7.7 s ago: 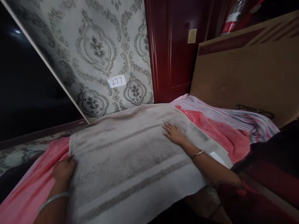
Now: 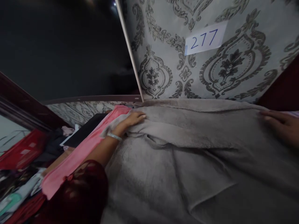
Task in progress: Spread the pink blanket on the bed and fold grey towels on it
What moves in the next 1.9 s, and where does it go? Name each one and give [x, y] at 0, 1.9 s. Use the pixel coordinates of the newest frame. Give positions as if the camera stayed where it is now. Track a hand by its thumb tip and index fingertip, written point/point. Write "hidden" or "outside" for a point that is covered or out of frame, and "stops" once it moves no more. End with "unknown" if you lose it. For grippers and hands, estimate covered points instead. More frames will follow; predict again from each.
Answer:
grey striped towel: [196, 159] [229, 184]
left hand: [144, 117]/[145, 115] [122, 103]/[123, 96]

